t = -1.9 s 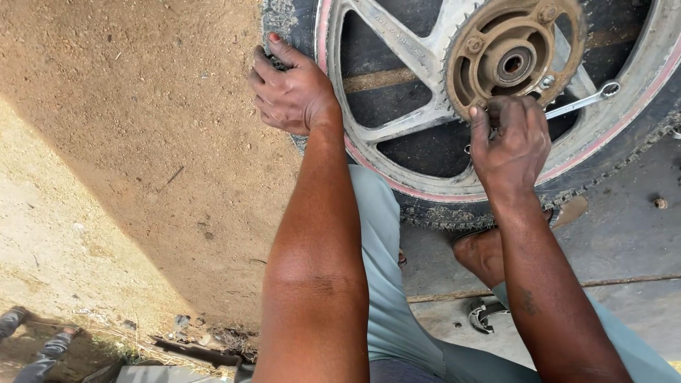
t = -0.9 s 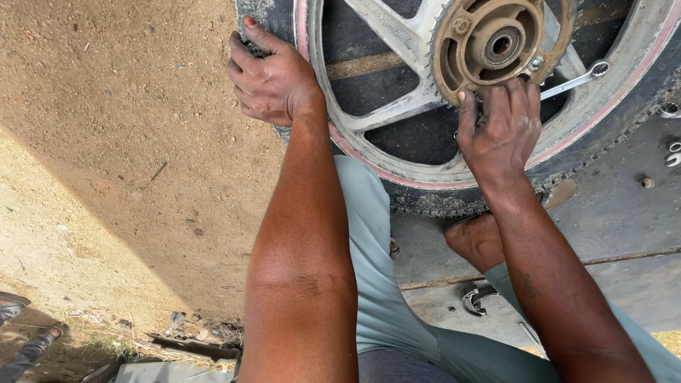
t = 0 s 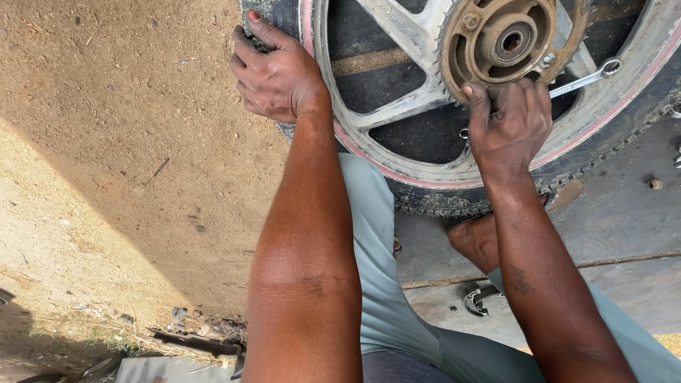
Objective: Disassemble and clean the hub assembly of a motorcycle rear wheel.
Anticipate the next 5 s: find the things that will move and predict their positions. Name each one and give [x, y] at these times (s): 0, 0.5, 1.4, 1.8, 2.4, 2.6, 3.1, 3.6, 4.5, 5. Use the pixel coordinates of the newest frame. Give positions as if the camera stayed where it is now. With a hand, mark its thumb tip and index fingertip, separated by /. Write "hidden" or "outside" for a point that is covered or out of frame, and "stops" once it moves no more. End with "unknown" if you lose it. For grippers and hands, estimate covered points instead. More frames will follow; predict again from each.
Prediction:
small hex nut: [492, 98] [488, 99] [478, 96] [490, 95] [483, 93] [477, 95] hidden hidden hidden outside
left hand: [257, 20]/[237, 31] [256, 18]/[238, 32] [254, 17]/[237, 30] [252, 16]/[234, 29] [251, 14]/[235, 28] [251, 13]/[237, 31] [247, 14]/[235, 37] stops
right hand: [469, 86]/[494, 111] [462, 94]/[494, 109] [469, 97]/[481, 91] [473, 95]/[488, 92] [468, 88]/[494, 74] [472, 93]/[480, 89] outside/[564, 10] outside outside [614, 70]/[621, 65]

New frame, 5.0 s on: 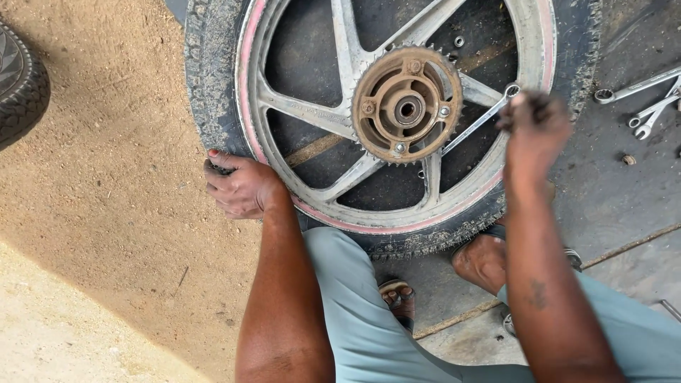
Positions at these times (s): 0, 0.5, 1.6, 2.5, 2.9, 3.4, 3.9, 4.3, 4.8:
silver double-ended ring spanner: [470, 130] [553, 117] [448, 122] [436, 136] [455, 2] [394, 143] [468, 99] [425, 151] [397, 167]
right hand: [513, 97]/[517, 92] [527, 123]/[513, 123] [470, 107]/[467, 105] [445, 180]/[450, 179] outside [394, 216]/[396, 215] [513, 113]/[519, 112] [460, 166]/[470, 185] [422, 196]/[418, 206]

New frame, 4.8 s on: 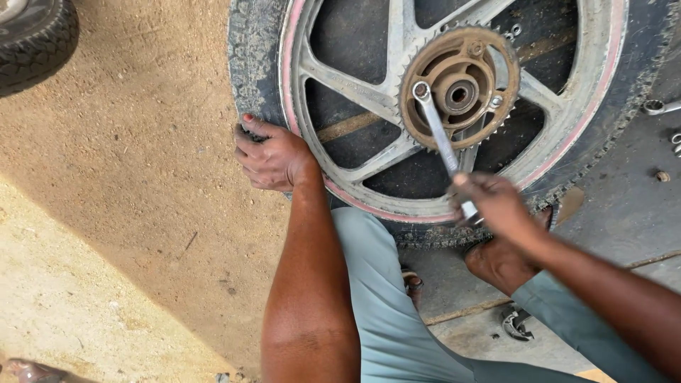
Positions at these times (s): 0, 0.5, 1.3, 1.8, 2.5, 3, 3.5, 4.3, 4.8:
silver double-ended ring spanner: [446, 151] [458, 158] [479, 170] [449, 188] [424, 178] stops
right hand: [459, 185]/[452, 195] [342, 28]/[340, 13] [491, 218]/[488, 206] [488, 214]/[468, 192] [477, 51]/[498, 60] [471, 53]/[496, 43] [477, 43]/[498, 37] [413, 92]/[436, 83] [431, 90]/[426, 71]

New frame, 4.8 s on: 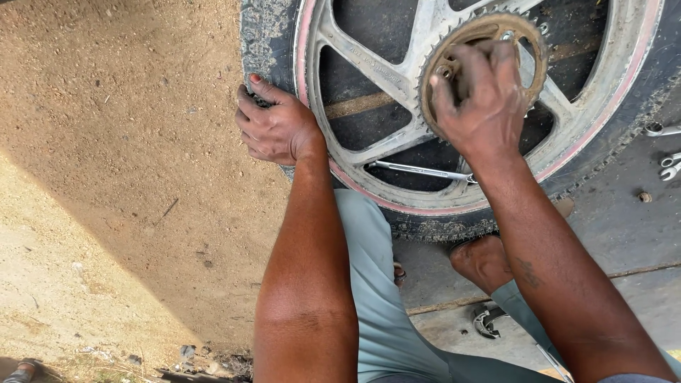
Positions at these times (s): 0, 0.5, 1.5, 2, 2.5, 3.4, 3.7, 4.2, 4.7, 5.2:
rusty toothed sprocket: [483, 74] [483, 74] [483, 74] [483, 74] [483, 74] [483, 74] [461, 80] [447, 71] [443, 73] [416, 52]
dirty brown rag: hidden hidden hidden hidden hidden [572, 205] outside [624, 209] [592, 172] [587, 191]
small hex nut: [445, 72] [447, 75] [523, 64] [556, 59] hidden hidden hidden hidden hidden hidden
left hand: [255, 79]/[243, 91] [256, 78]/[243, 92] [254, 77]/[242, 92] [248, 77]/[239, 93] [247, 77]/[239, 91] [604, 258]/[595, 199] [444, 147]/[385, 106] [457, 112]/[390, 75] [430, 141]/[382, 106] [422, 113]/[408, 96]
right hand: [452, 80]/[451, 59] [451, 81]/[453, 67] [572, 43]/[573, 34] [605, 32]/[592, 25] [525, 172]/[536, 151] [564, 223]/[552, 176] outside [651, 180]/[649, 164] [625, 132]/[635, 113] [628, 151]/[635, 128]

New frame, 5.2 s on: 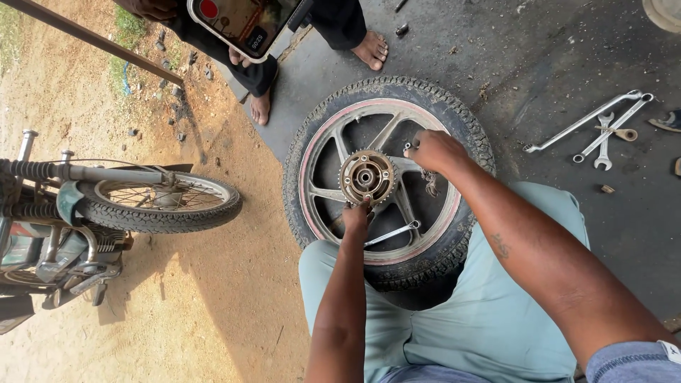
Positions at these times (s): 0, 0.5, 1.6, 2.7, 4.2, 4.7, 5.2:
left hand: [369, 198]/[363, 195] [392, 209]/[363, 179] [387, 206]/[351, 177] [391, 201]/[356, 171] [367, 200]/[334, 169] [340, 179]/[327, 184] [330, 196]/[335, 194]
right hand: [407, 155]/[419, 147] [408, 158]/[419, 149] [409, 157]/[422, 146] [409, 159]/[422, 148] [411, 169]/[419, 153] [430, 164]/[424, 150] [403, 173]/[409, 167]

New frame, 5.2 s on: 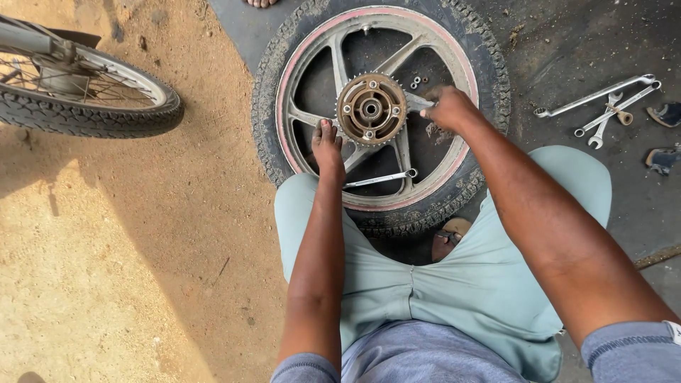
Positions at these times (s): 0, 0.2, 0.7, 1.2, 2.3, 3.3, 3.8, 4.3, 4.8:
rusty toothed sprocket: [371, 109] [371, 109] [371, 109] [373, 111] [375, 112] [515, 45] [559, 84] [531, 96] [531, 96]
dirty brown rag: [437, 130] [420, 131] [413, 125] [412, 125] [409, 130] [569, 60] [563, 123] [565, 90] [379, 102]
left hand: [323, 122]/[323, 121] [317, 123]/[323, 124] [309, 121]/[325, 117] [320, 121]/[328, 116] [347, 131]/[355, 133] [359, 125]/[356, 125] [363, 139]/[351, 127] [337, 127]/[321, 112] [268, 174]/[254, 138]
right hand: [422, 112]/[426, 106] [409, 118]/[418, 97] [400, 105]/[405, 95] [399, 95]/[404, 102] [403, 102]/[403, 97] [603, 33]/[600, 35] [574, 103]/[578, 108] [584, 72]/[583, 51] [390, 109]/[383, 95]

